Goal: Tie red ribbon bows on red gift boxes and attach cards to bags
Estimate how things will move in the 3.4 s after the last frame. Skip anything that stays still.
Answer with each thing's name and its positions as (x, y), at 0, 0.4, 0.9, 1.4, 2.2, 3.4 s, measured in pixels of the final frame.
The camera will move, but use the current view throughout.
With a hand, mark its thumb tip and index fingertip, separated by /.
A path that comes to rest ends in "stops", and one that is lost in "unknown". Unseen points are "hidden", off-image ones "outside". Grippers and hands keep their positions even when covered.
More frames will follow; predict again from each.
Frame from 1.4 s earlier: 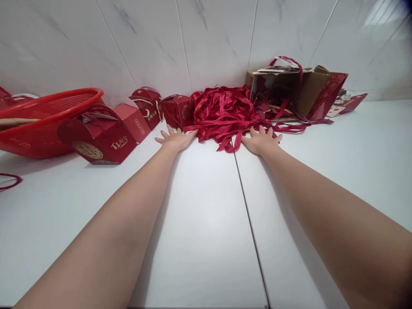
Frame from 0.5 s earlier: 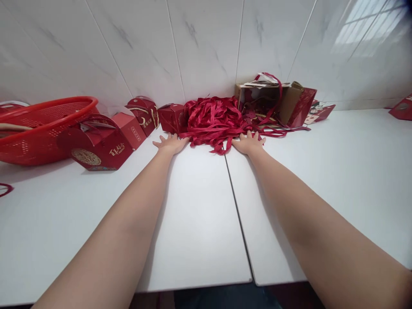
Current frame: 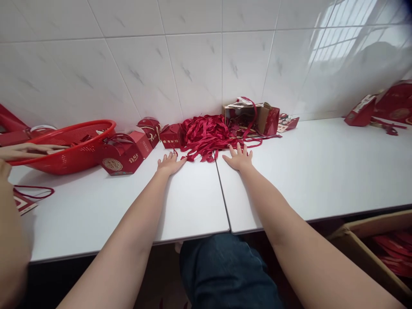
left hand: (187, 157)/(176, 153) (185, 168)/(175, 161) (183, 181)/(172, 173) unknown
right hand: (223, 155)/(231, 146) (228, 165)/(234, 156) unknown

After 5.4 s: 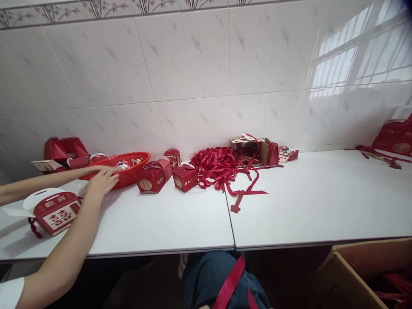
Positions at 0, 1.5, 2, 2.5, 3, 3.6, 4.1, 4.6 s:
dark red gift box with cord handles: (185, 177) (185, 177) (187, 178) (208, 224) (212, 227) stops
red satin ribbon: hidden hidden hidden hidden (242, 219) (238, 223) (236, 226) (231, 231)
left hand: (127, 176)/(134, 174) (179, 213)/(173, 208) (192, 173)/(178, 163) (207, 235)/(205, 186) (210, 188)/(217, 203) (208, 220)/(214, 207) (216, 214)/(216, 210) (217, 206)/(220, 206)

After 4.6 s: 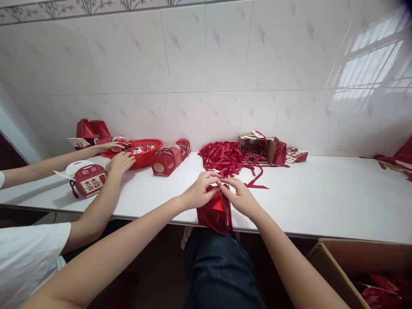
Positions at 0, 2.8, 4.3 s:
red satin ribbon: (229, 210) (242, 190) (208, 190)
left hand: (219, 188)/(222, 189) (166, 204)/(164, 208) (202, 191)/(200, 191)
right hand: (222, 186)/(219, 181) (245, 194)/(246, 195) (214, 187)/(215, 195)

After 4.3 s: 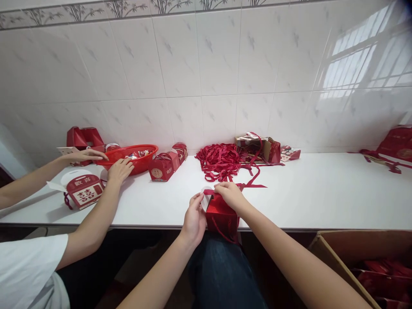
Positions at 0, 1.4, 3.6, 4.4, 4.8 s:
red satin ribbon: (210, 192) (245, 212) (237, 174) (225, 147) (225, 159)
left hand: (205, 194)/(203, 194) (214, 193)/(207, 203) (205, 154)/(209, 157) (223, 141)/(227, 155) (223, 158)/(220, 174)
right hand: (216, 190)/(217, 197) (234, 193)/(243, 199) unknown

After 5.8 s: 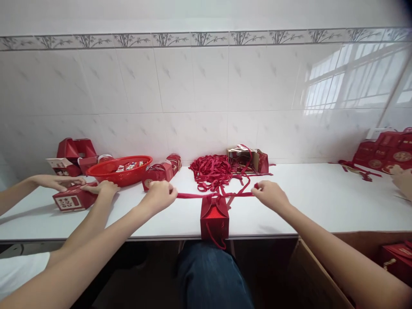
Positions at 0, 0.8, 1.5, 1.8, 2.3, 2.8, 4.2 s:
red satin ribbon: (214, 196) (217, 205) (218, 200) (219, 200) (220, 198) (217, 201) (214, 204)
left hand: (176, 190)/(170, 200) (209, 203)/(201, 203) (210, 201)/(212, 210) (212, 203)/(218, 207) (214, 203)/(220, 203) (214, 202)/(217, 205) (204, 205)/(197, 210)
right hand: (253, 189)/(253, 195) (224, 201)/(227, 193) (231, 198)/(230, 203) (219, 199)/(220, 205) (219, 203)/(221, 205) (220, 207)/(223, 209) (226, 205)/(230, 206)

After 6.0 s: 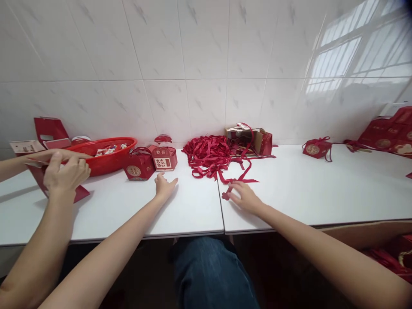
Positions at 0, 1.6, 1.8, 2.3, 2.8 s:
light red gift box with cream label: (164, 159) (177, 159) (186, 160) (187, 165) (202, 203)
left hand: (177, 178)/(165, 173) (179, 167)/(174, 169) (185, 174)/(175, 165) (185, 176)/(178, 168) (190, 233)/(195, 199)
right hand: (231, 193)/(228, 187) (222, 204)/(221, 192) (222, 204)/(221, 193) unknown

